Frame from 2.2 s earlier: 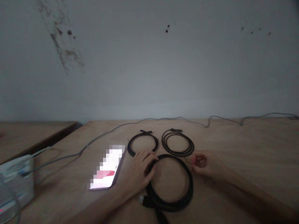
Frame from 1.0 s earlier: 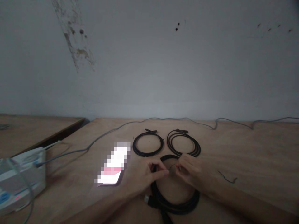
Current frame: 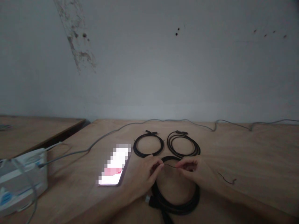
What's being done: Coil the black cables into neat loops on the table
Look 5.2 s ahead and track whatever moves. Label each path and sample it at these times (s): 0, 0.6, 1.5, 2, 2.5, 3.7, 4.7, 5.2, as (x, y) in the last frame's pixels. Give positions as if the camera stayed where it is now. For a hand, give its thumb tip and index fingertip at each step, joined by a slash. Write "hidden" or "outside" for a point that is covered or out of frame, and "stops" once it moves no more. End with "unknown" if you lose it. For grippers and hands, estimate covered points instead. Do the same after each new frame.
thick black coiled cable: (175, 185) (175, 185) (175, 185) (175, 185) (173, 186) (169, 188) (175, 188) (176, 190)
thin black twist tie: (171, 166) (172, 168) (187, 158) (192, 159) (190, 158) (193, 155) (188, 167) (185, 170)
left hand: (164, 165)/(162, 170) (166, 167)/(163, 175) (165, 172)/(165, 176) (166, 177)/(161, 180) (165, 168)/(166, 170) (167, 160)/(171, 160) (168, 159)/(167, 160) (165, 162)/(170, 160)

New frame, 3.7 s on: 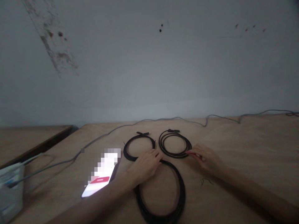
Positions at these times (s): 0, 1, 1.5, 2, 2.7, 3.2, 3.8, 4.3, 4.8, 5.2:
thick black coiled cable: (160, 192) (166, 191) (167, 193) stops
thin black twist tie: (184, 154) (179, 168) (176, 171) (176, 171) (177, 170) (178, 169) (180, 167) (179, 167) (177, 170) (178, 167)
left hand: (158, 163)/(162, 162) (158, 162)/(157, 162) (156, 165)/(161, 162) (157, 167)/(163, 165) (158, 163)/(150, 170) (159, 162)/(147, 173) (157, 163)/(148, 174) (157, 163)/(148, 174) stops
right hand: (192, 155)/(186, 155) (187, 161)/(185, 166) (181, 161)/(179, 166) (180, 161)/(179, 162) (181, 178)/(174, 176) unknown

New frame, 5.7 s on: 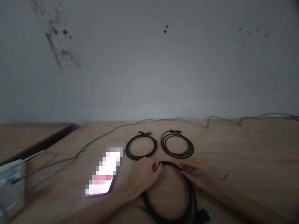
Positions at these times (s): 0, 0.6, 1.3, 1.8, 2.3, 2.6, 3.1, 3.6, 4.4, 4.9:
right hand: (182, 170)/(177, 167) (183, 170)/(178, 168) (180, 172)/(178, 167) (181, 170)/(177, 169) (181, 171)/(182, 177) (182, 173)/(184, 177) (182, 172)/(181, 173) (188, 176)/(179, 170) (188, 173)/(178, 168) (189, 171)/(179, 168)

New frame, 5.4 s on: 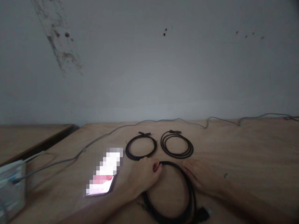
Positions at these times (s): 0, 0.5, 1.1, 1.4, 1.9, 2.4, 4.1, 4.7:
thick black coiled cable: (169, 193) (169, 193) (170, 193) (170, 193) (170, 193) (169, 192) (163, 182) (163, 185)
thin black twist tie: (183, 167) (183, 167) (184, 168) (183, 170) (184, 169) (184, 168) (159, 154) (154, 154)
left hand: (159, 165)/(154, 175) (159, 166)/(154, 175) (159, 166)/(155, 175) (158, 166)/(154, 175) (159, 166)/(154, 175) (159, 166)/(154, 174) (136, 187)/(147, 183) (146, 193)/(147, 199)

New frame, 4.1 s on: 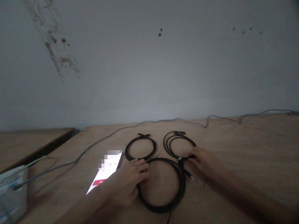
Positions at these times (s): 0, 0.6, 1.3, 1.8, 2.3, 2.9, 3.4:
thick black coiled cable: (162, 185) (162, 188) (159, 172) (149, 150) (143, 147) stops
loosely coiled black cable: (180, 146) (180, 146) (180, 146) (181, 146) (180, 146) (180, 146) (180, 157)
left hand: (135, 191)/(146, 186) (145, 196)/(146, 202) (138, 188)/(151, 186) (136, 166)/(146, 163) (141, 162)/(146, 156) (142, 162)/(149, 160) (145, 163)/(148, 161)

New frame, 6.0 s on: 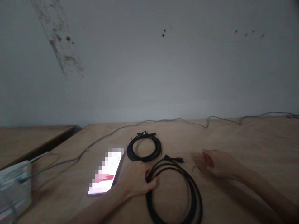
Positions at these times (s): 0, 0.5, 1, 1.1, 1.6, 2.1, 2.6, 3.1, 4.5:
thin black twist tie: (196, 168) (196, 168) (190, 164) (189, 164) (189, 165) (189, 164) (185, 175) (185, 176) (183, 177)
left hand: (157, 178)/(148, 179) (152, 177)/(147, 180) (151, 177)/(147, 179) (151, 177)/(147, 178) (151, 175)/(146, 178) (152, 172)/(146, 179) (153, 166)/(149, 172) (154, 163)/(150, 170) (157, 191)/(163, 169)
right hand: (201, 161)/(207, 164) (200, 156)/(201, 159) (196, 162)/(197, 167) (196, 164)/(196, 168) (192, 168)/(194, 169) (193, 165)/(200, 170) (189, 173)/(189, 179) (189, 174)/(190, 180) (189, 176)/(185, 179)

